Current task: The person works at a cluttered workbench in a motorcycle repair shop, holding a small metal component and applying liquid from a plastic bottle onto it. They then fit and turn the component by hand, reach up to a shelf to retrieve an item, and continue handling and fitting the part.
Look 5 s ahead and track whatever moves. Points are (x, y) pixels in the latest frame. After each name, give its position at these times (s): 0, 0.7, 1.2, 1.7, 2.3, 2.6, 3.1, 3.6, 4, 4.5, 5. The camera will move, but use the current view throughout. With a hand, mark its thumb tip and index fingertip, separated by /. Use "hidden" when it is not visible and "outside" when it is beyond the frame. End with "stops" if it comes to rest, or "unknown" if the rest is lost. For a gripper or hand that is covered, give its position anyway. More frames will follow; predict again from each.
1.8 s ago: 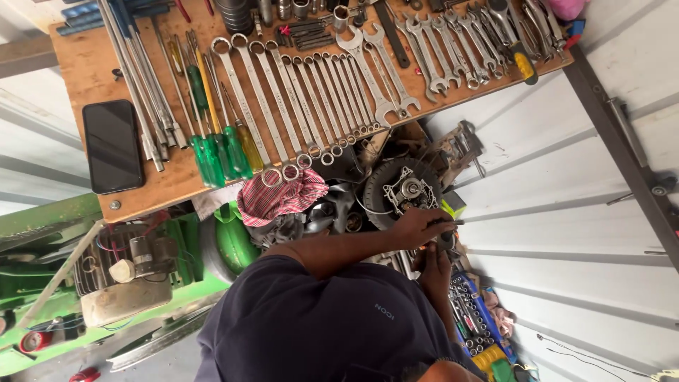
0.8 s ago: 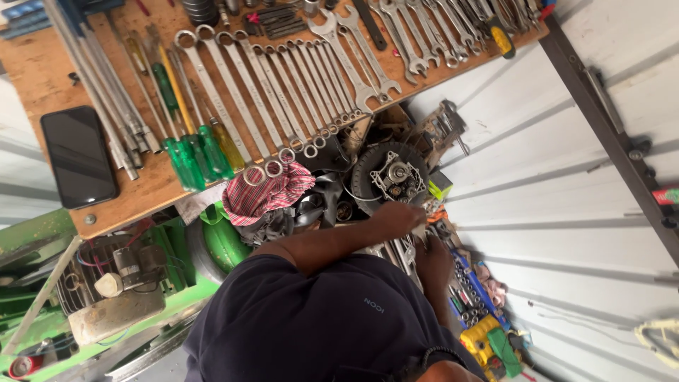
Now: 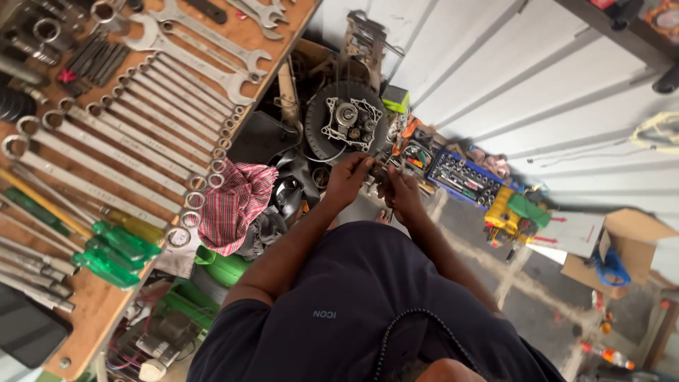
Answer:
dark metal threaded shaft with cross handle: (372, 168) (378, 172) (396, 173) (391, 180) (392, 184) (396, 183) (398, 181) (397, 182) stops
short metal cylindrical sleeve: (382, 174) (389, 179) (409, 182) (401, 189) (403, 191) (413, 190) (412, 189) (415, 187) (406, 184) (408, 186) (405, 190)
silver open-end wrench: (392, 196) (409, 192) (438, 193) (429, 188) (426, 190) (435, 190) (438, 190) (436, 190) (430, 188) stops
left hand: (370, 160)/(377, 162) (375, 160)/(375, 169) (396, 161)/(404, 161) (390, 168)/(399, 167) (391, 171)/(398, 172) stops
right hand: (396, 166)/(382, 179) (398, 182)/(402, 167) (415, 192)/(416, 176) (414, 198)/(412, 188) (415, 196)/(411, 197) (416, 204)/(423, 186) (418, 199)/(422, 189) (421, 200)/(426, 190) (415, 195)/(420, 185) (415, 199)/(422, 184) (412, 201)/(417, 189)

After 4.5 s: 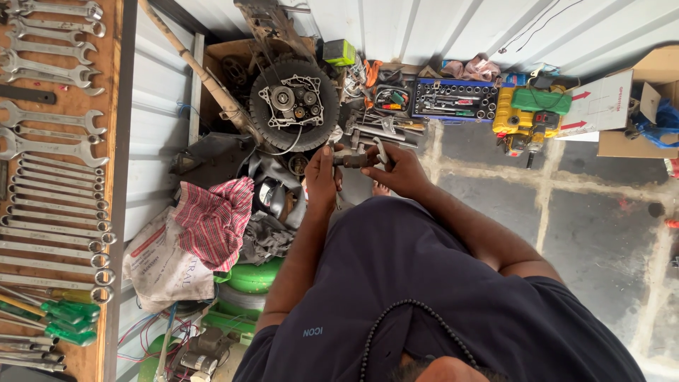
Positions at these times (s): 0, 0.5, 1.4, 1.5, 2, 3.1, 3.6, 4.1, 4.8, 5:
dark metal threaded shaft with cross handle: (337, 161) (338, 165) (341, 154) (342, 151) (338, 144) (364, 140) (354, 145) (358, 147) stops
short metal cylindrical sleeve: (355, 161) (354, 166) (355, 155) (355, 154) (350, 150) (378, 149) (375, 154) (372, 154) (374, 159) (368, 159)
silver open-end wrench: (382, 154) (381, 158) (386, 143) (380, 144) (367, 138) (411, 150) (400, 153) (389, 156) (395, 155) (385, 155)
left hand: (326, 149)/(343, 150) (326, 153)/(342, 154) (334, 135)/(348, 142) (339, 134)/(351, 141) (337, 129)/(349, 137) (353, 126)/(361, 138) (345, 133)/(356, 138) (358, 127)/(368, 137) (356, 134)/(367, 143) (357, 133)/(367, 142)
right hand: (366, 172)/(369, 153) (364, 175)/(368, 159) (368, 162)/(366, 149) (367, 151)/(354, 161) (360, 146)/(350, 165) (393, 158)/(393, 146) (381, 150)/(375, 157) (378, 163)/(371, 157) (374, 171)/(382, 147) (379, 155)/(360, 164)

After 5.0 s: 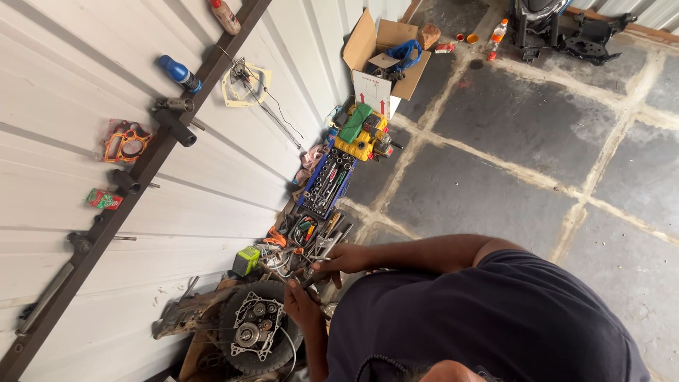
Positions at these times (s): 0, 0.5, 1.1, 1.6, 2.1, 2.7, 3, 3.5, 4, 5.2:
dark metal threaded shaft with cross handle: (306, 283) (305, 284) (305, 285) (319, 268) (316, 273) (318, 272) (315, 273) (316, 271) (311, 277) (310, 278)
short metal cylindrical sleeve: (318, 275) (321, 272) (320, 272) (334, 254) (325, 259) (328, 257) (325, 259) (328, 255) (320, 260) (318, 262)
silver open-end wrench: (321, 259) (319, 256) (320, 254) (348, 219) (336, 231) (336, 237) (332, 239) (337, 233) (329, 237) (331, 245)
right hand: (316, 268)/(322, 280) (325, 284)/(317, 265) (325, 285)/(312, 263) (329, 224)/(343, 238) (334, 260)/(324, 243) (327, 254)/(340, 259) (330, 260)/(326, 255) (326, 250)/(338, 252) (325, 263)/(318, 248) (326, 267)/(316, 253)

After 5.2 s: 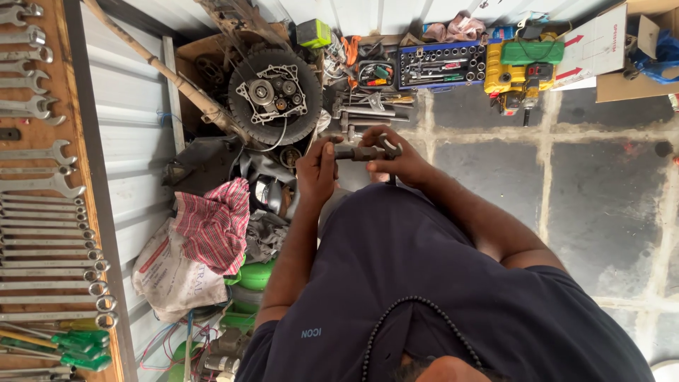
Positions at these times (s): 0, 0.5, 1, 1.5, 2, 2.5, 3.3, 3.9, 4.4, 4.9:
left hand: (331, 144)/(340, 138) (335, 143)/(342, 134) (333, 145)/(341, 138) (326, 144)/(336, 136) (322, 140)/(337, 136) (319, 139)/(331, 153) (312, 137)/(331, 142) (307, 136)/(319, 125) (309, 139)/(321, 126) (320, 136)/(327, 123)
right hand: (368, 166)/(368, 144) (378, 148)/(363, 147) (370, 152)/(368, 160) (367, 162)/(365, 146) (366, 162)/(367, 144) (368, 159)/(361, 143) (368, 155)/(367, 140) (370, 156)/(365, 136) (370, 151)/(366, 136) (371, 164)/(372, 144)

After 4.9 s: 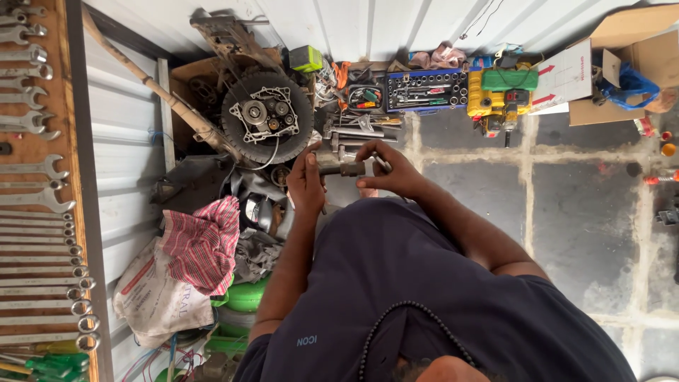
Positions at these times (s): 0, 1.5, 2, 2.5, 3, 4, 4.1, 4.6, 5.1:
dark metal threaded shaft with cross handle: (328, 171) (207, 235) (199, 237) (217, 214) (280, 186) (285, 187) (286, 186) (279, 188) (285, 185)
short metal cylindrical sleeve: (352, 169) hidden hidden (235, 196) (304, 179) (311, 185) (312, 183) (300, 187) (307, 181)
silver open-end wrench: (384, 167) (42, 136) (39, 146) (44, 166) stops
left hand: (311, 155)/(318, 143) (192, 232)/(199, 212) (184, 235)/(189, 218) (193, 223)/(197, 206) (255, 176)/(261, 162) (263, 176)/(270, 162) stops
right hand: (360, 182)/(362, 163) (83, 80)/(80, 74) (90, 104)/(97, 103) (224, 180)/(240, 191) (303, 174)/(311, 187) (314, 175)/(306, 181) (321, 182)/(320, 192) (297, 200)/(296, 175) (309, 179)/(304, 174)

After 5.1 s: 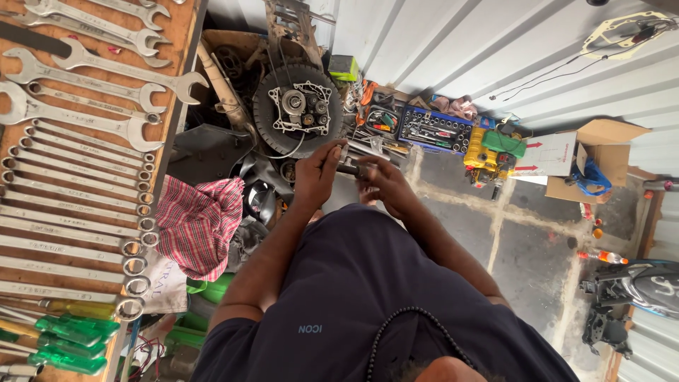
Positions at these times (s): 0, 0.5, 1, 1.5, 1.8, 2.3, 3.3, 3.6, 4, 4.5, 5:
dark metal threaded shaft with cross handle: (345, 168) (348, 168) (323, 160) (338, 155) (332, 166) (333, 173) (321, 169) (326, 170) stops
short metal cylindrical sleeve: (364, 171) (365, 172) (427, 172) hidden hidden hidden (382, 166) (382, 172) (379, 175) stops
small plastic bottle with red cap: hidden hidden hidden hidden outside (673, 88) (376, 145) (374, 149) (369, 150) stops
left hand: (338, 149)/(343, 140) (343, 150)/(346, 139) (320, 140)/(325, 152) (348, 150)/(341, 151) (343, 166)/(328, 160) (341, 172)/(332, 168) (305, 169)/(307, 160) (310, 169)/(314, 160) stops
right hand: (369, 170)/(360, 164) (369, 167)/(360, 168) (438, 147)/(437, 160) (668, 70)/outside outside (655, 87)/(662, 82) (395, 145)/(384, 135) (385, 151)/(382, 138) (376, 154)/(377, 139) stops

